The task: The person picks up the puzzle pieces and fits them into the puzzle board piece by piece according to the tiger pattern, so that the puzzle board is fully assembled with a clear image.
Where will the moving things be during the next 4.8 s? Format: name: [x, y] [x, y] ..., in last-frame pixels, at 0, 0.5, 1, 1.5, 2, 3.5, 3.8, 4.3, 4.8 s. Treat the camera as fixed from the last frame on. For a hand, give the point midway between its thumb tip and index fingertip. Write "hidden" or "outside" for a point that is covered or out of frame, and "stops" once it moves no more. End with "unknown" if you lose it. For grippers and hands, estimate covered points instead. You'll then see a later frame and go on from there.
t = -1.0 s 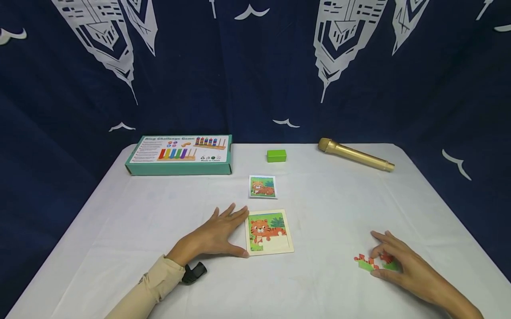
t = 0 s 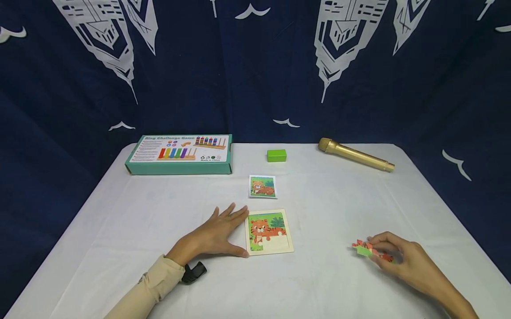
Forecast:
orange and green puzzle edge piece: [363, 248] [346, 235] [324, 228] [301, 228] [279, 234] [269, 242] stops
right hand: [373, 251] [357, 237] [334, 230] [311, 229] [290, 234] [279, 243] stops

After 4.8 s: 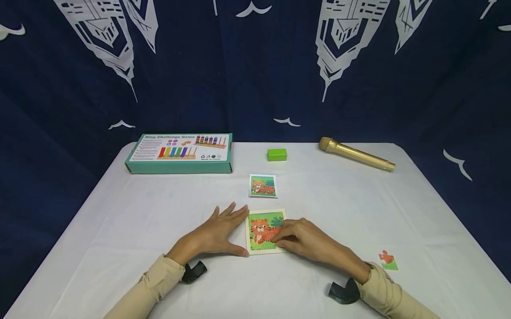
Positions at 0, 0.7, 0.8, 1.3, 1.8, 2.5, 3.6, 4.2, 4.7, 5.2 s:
orange and green puzzle corner piece: [388, 261] [388, 261] [388, 261] [388, 261] [388, 261] [386, 258] [386, 257] [382, 249] [356, 235] [325, 228]
right hand: [280, 245] [297, 245] [308, 244] [359, 249] [389, 265] [395, 264] [394, 258] [392, 249] [365, 236] [335, 229]

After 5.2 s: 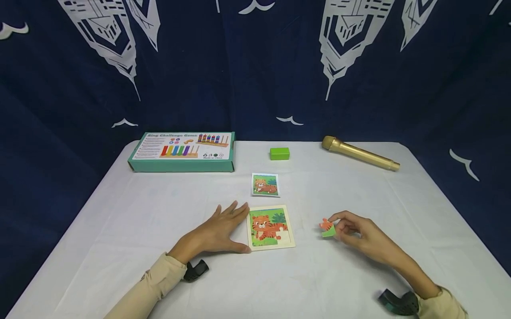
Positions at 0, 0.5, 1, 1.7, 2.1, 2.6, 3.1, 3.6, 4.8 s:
orange and green puzzle corner piece: [327, 229] [302, 233] [289, 234] [284, 235] stops
right hand: [337, 229] [312, 234] [298, 236] [294, 237] [294, 238] [294, 237] [293, 237] [290, 240] unknown

